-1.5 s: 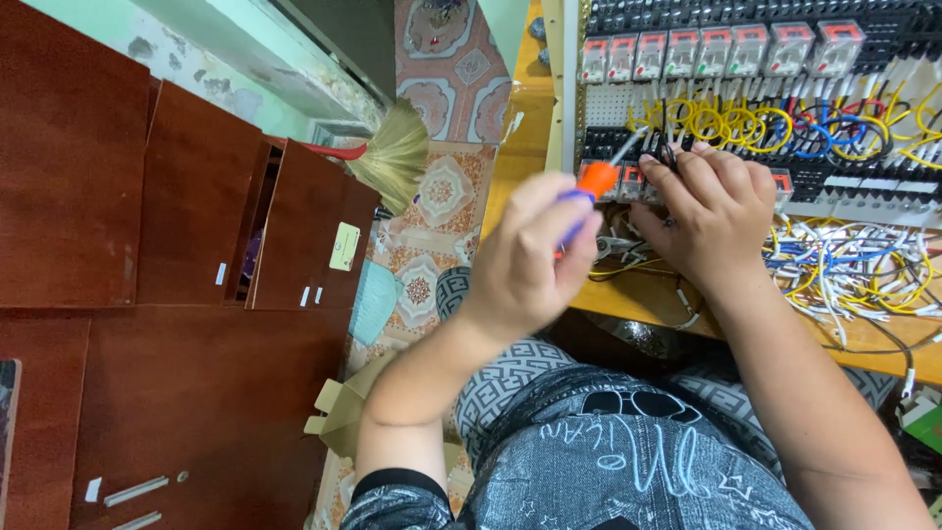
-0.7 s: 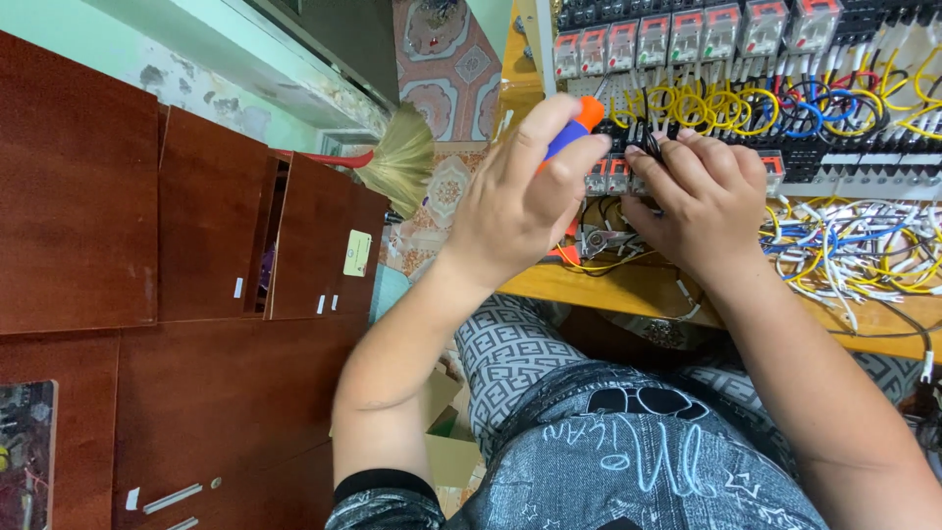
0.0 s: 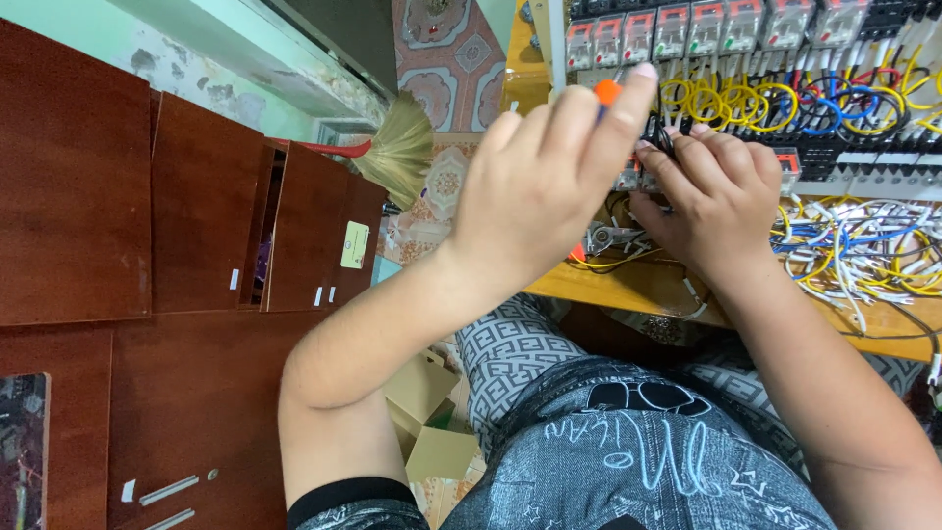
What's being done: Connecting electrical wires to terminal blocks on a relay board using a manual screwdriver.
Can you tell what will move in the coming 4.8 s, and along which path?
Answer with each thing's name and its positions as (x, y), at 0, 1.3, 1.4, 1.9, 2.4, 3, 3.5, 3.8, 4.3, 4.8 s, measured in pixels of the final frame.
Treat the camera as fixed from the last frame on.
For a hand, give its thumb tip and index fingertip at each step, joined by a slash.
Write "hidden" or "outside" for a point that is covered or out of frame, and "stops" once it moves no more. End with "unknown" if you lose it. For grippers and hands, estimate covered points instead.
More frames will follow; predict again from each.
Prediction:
orange and blue screwdriver: (606, 94) (623, 91) (604, 89) hidden hidden (592, 97) (569, 108) (576, 100) (604, 97) (594, 80)
left hand: (616, 123)/(641, 71) (646, 99)/(665, 65) (660, 98)/(653, 43) (622, 98)/(649, 39) unknown

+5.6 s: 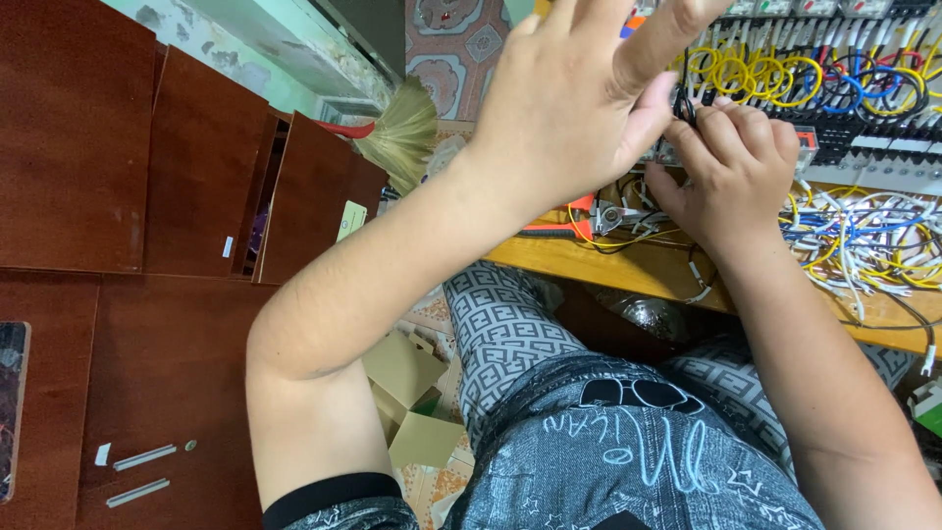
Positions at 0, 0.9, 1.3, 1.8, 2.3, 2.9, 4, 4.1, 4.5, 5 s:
orange and blue screwdriver: (631, 25) (631, 48) (631, 60) (451, 191) (482, 219) (492, 224) (497, 228) (498, 228) (616, 281) (625, 274)
short blue wire with white ends: hidden hidden hidden hidden hidden hidden hidden hidden (657, 291) (676, 187)
left hand: (664, 66)/outside (649, 37)/(634, 9) (625, 85)/(612, 68) (470, 200)/(467, 181) (502, 202)/(500, 202) (512, 207)/(509, 204) (519, 209)/(516, 206) (519, 210)/(515, 206) (639, 293)/(649, 265) (635, 296)/(636, 291)
right hand: (656, 150)/(666, 121) (649, 150)/(661, 122) (648, 150)/(661, 121) (651, 162)/(657, 111) (819, 234)/(828, 241) (735, 247)/(749, 248) unknown

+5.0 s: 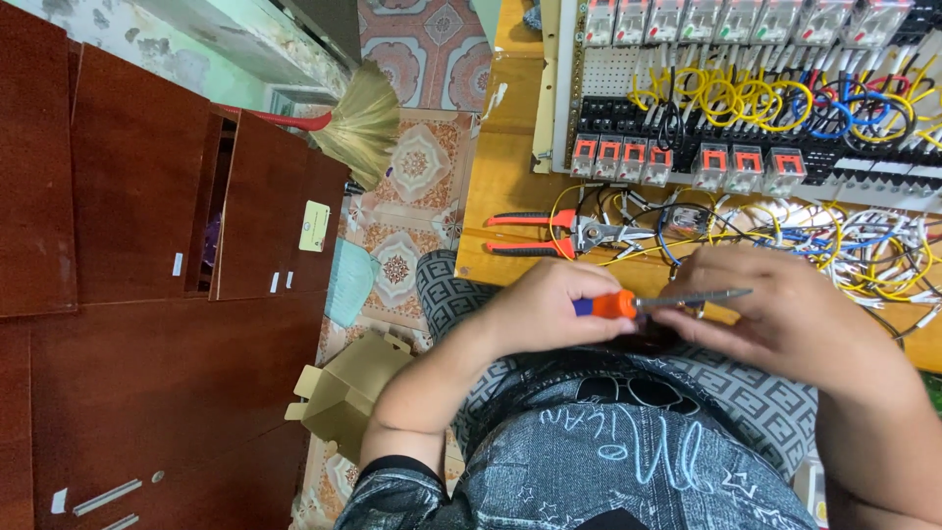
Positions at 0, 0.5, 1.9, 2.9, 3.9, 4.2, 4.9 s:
orange and blue screwdriver: (618, 305) (613, 97) (627, 107) (525, 223) (618, 189) stops
short blue wire with white ends: (669, 214) (687, 99) (691, 109) (651, 93) stops
left hand: (630, 330)/(630, 322) (624, 105)/(620, 87) (603, 120)/(636, 96) (520, 254)/(470, 225) (630, 238)/(653, 227) (620, 222)/(640, 216) (598, 246)/(627, 231)
right hand: (665, 320)/(659, 303) (696, 116)/(719, 94) (665, 111)/(691, 100) (676, 94)/(674, 81) stops

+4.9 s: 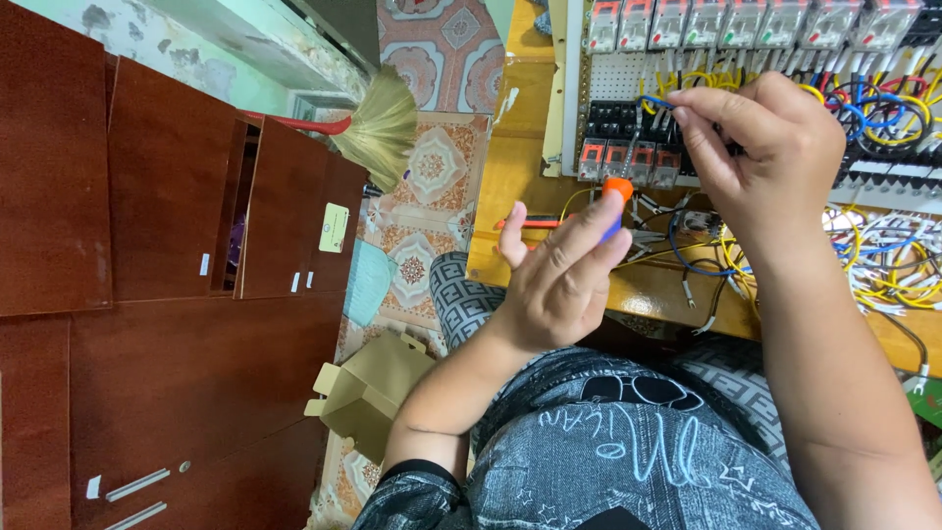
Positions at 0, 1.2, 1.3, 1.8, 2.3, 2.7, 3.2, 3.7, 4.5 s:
orange and blue screwdriver: (617, 191) (626, 198) (622, 197) (612, 196) (601, 192) (592, 226) (640, 188) (617, 214) (575, 119)
short blue wire with white ends: (659, 103) (662, 101) (660, 101) (662, 101) (692, 100) (682, 109) (679, 114) (676, 121) (657, 98)
left hand: (600, 250)/(626, 235) (657, 290)/(652, 254) (664, 287)/(648, 256) (636, 250)/(627, 234) (612, 255)/(640, 255) (602, 274)/(603, 290) (673, 185)/(666, 106) (656, 202)/(657, 154) (600, 110)/(605, 96)
right hand: (684, 101)/(678, 92) (687, 101)/(680, 94) (687, 100)/(680, 93) (690, 99)/(682, 94) (708, 102)/(715, 86) (726, 112)/(716, 108) (704, 130)/(696, 124) (683, 169)/(708, 146) (684, 109)/(685, 96)

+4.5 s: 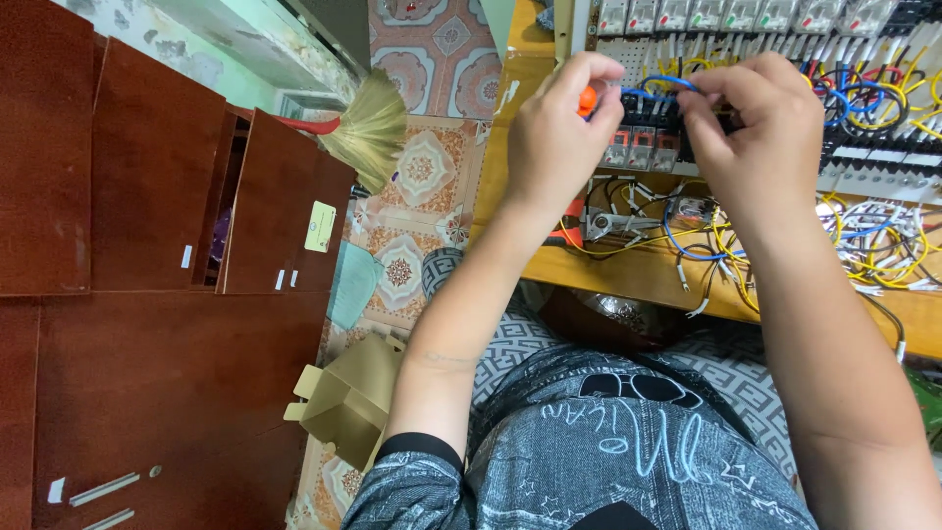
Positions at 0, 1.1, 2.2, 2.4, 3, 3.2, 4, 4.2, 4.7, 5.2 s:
orange and blue screwdriver: (587, 100) (631, 95) (616, 128) (586, 113) (623, 97) (610, 95) (582, 120) (580, 95) (590, 88) (595, 82)
short blue wire with white ends: (665, 81) hidden (661, 84) (661, 79) (665, 98) (655, 94) (648, 115) (648, 106) (653, 94) (646, 92)
left hand: (611, 92)/(617, 77) (673, 89)/(694, 42) (642, 108)/(651, 86) (620, 107)/(601, 78) (661, 82)/(655, 58) (632, 77)/(645, 61) (625, 125)/(627, 124) (624, 101)/(625, 90) (639, 79)/(639, 60) (639, 66)/(645, 59)
right hand: (689, 94)/(690, 81) (675, 86)/(674, 95) (688, 81)/(682, 74) (688, 81)/(686, 78) (676, 101)/(684, 100) (672, 102)/(679, 95) (650, 100)/(656, 92) (641, 108)/(666, 96) (642, 88)/(679, 101) (637, 99)/(652, 108)

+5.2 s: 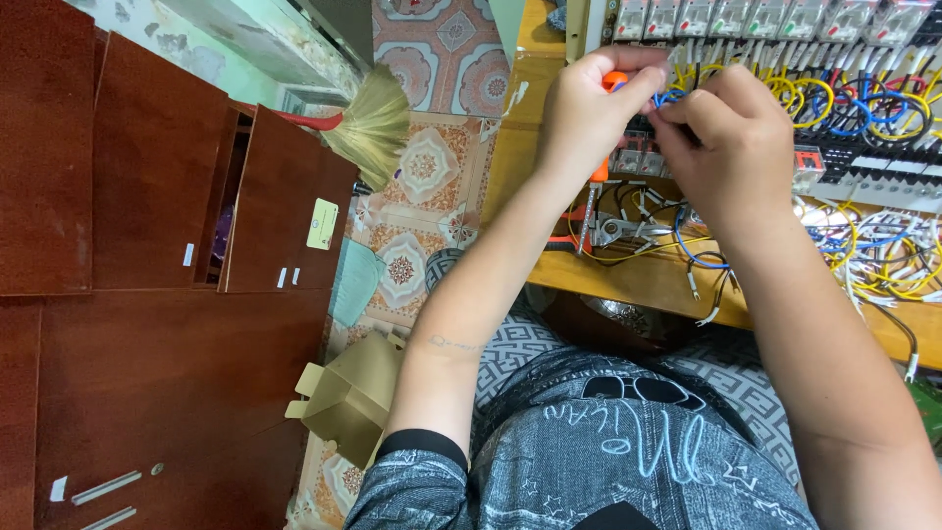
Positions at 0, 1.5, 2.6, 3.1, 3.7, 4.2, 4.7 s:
orange and blue screwdriver: (611, 88) (625, 70) (629, 78) (631, 85) (618, 109) (633, 90) (660, 82)
left hand: (657, 73)/(664, 66) (665, 69)/(662, 91) (667, 62)/(666, 81) (665, 77)/(659, 60) (612, 131)/(581, 89) (627, 140)/(596, 108) (660, 142)/(641, 114)
right hand: (654, 106)/(669, 116) (665, 113)/(675, 80) (669, 108)/(677, 81) (668, 104)/(676, 79) (666, 108)/(658, 95) (667, 105)/(671, 73) (668, 106)/(672, 75)

